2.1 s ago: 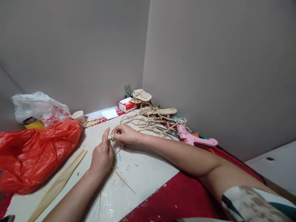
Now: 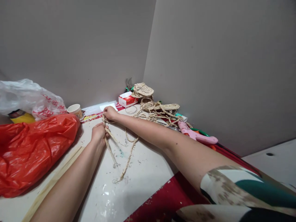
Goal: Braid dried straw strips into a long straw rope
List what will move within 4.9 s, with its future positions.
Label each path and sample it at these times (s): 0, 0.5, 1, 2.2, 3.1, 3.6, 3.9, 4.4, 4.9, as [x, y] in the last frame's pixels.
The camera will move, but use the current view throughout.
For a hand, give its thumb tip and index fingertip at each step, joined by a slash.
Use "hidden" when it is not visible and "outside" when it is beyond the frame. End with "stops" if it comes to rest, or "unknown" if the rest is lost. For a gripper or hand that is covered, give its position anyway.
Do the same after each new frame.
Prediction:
left hand: [106, 122]/[105, 123] [105, 118]/[108, 119] [107, 124]/[108, 122] [106, 125]/[108, 123] [112, 127]/[110, 122] [107, 127]/[108, 123] [107, 126]/[105, 126] [114, 129]/[114, 130] [112, 125]/[111, 125]
right hand: [104, 114]/[103, 116] [105, 116]/[105, 117] [105, 117]/[109, 122] [106, 123]/[112, 125] unknown

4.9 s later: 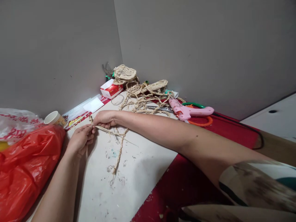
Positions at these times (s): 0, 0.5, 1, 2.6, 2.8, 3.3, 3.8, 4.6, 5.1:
wide dried straw husk: [56, 184] [56, 184] [56, 184] [56, 184] [56, 184] [48, 209] [64, 190] [55, 190] [91, 151]
left hand: [96, 128]/[95, 128] [95, 127]/[93, 131] [95, 128]/[94, 131] [93, 130]/[94, 133] [85, 137]/[84, 142] [62, 177]/[58, 180] [63, 162]/[59, 154] [62, 154]/[63, 149] [88, 126]/[88, 122]

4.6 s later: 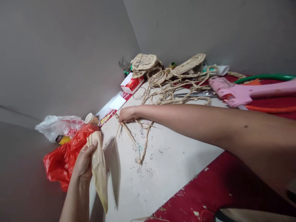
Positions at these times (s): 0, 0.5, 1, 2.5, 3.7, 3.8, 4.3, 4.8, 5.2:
wide dried straw husk: [99, 170] [120, 143] [121, 145] [88, 179] stops
narrow straw strip: hidden hidden hidden [132, 139] [119, 151] [123, 151] [124, 149] [123, 149] [118, 150]
left hand: [100, 146]/[100, 142] [115, 123]/[114, 119] [118, 123]/[116, 120] unknown
right hand: [119, 123]/[122, 126] [119, 121]/[123, 120] [117, 119]/[122, 118] [120, 122]/[123, 120] [117, 121]/[118, 124] [117, 121]/[118, 124] [117, 123]/[123, 124] stops

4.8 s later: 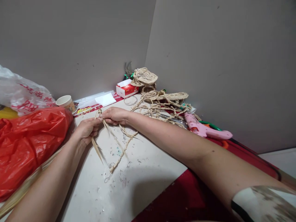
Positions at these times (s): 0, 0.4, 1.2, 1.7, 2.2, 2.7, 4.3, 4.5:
narrow straw strip: [97, 148] [91, 149] [96, 149] [89, 151] [83, 159] [88, 156] [100, 159] [102, 146]
left hand: [105, 120]/[98, 122] [103, 122]/[101, 122] [106, 123]/[100, 125] [102, 121]/[101, 125] [102, 126]/[100, 128] [100, 126]/[100, 127] [106, 127]/[103, 123] [100, 121]/[101, 121]
right hand: [99, 118]/[105, 119] [100, 118]/[105, 120] [101, 119]/[107, 123] stops

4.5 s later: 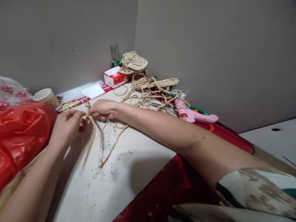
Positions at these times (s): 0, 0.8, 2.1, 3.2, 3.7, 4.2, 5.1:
narrow straw strip: [90, 142] [115, 128] [124, 137] [85, 144] [85, 149] [104, 128] [106, 131]
left hand: [85, 116]/[87, 116] [88, 118]/[86, 120] [90, 117]/[82, 122] [91, 117]/[88, 121] [92, 119]/[91, 122] [85, 115]/[88, 116] [92, 118]/[91, 122]
right hand: [89, 116]/[92, 114] [94, 116]/[98, 115] [92, 121]/[93, 124] [87, 116]/[95, 115] [88, 117]/[94, 116] [89, 116]/[92, 117] [93, 116]/[95, 121]

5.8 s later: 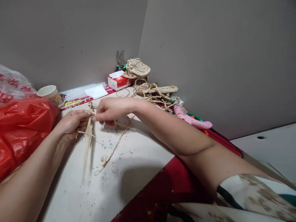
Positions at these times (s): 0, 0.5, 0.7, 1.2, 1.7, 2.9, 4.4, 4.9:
braided straw rope: [92, 113] [94, 113] [94, 113] [96, 111] [95, 111] [95, 107] [97, 108] [96, 110]
wide dried straw husk: [21, 171] [21, 171] [21, 171] [21, 171] [40, 157] [103, 140] [106, 134] hidden
narrow straw strip: [88, 142] [90, 143] [91, 142] [99, 141] [98, 139] hidden hidden hidden
left hand: [95, 116]/[87, 119] [97, 116]/[94, 120] [96, 118]/[91, 121] [53, 133]/[44, 144] [55, 139]/[48, 142] [95, 114]/[94, 113] [91, 110]/[87, 111] unknown
right hand: [97, 119]/[104, 123] [92, 114]/[98, 118] [93, 115]/[101, 115] [95, 114]/[102, 115] [94, 113]/[101, 114] [94, 111]/[97, 118] [95, 115]/[98, 117] [97, 115]/[97, 119]

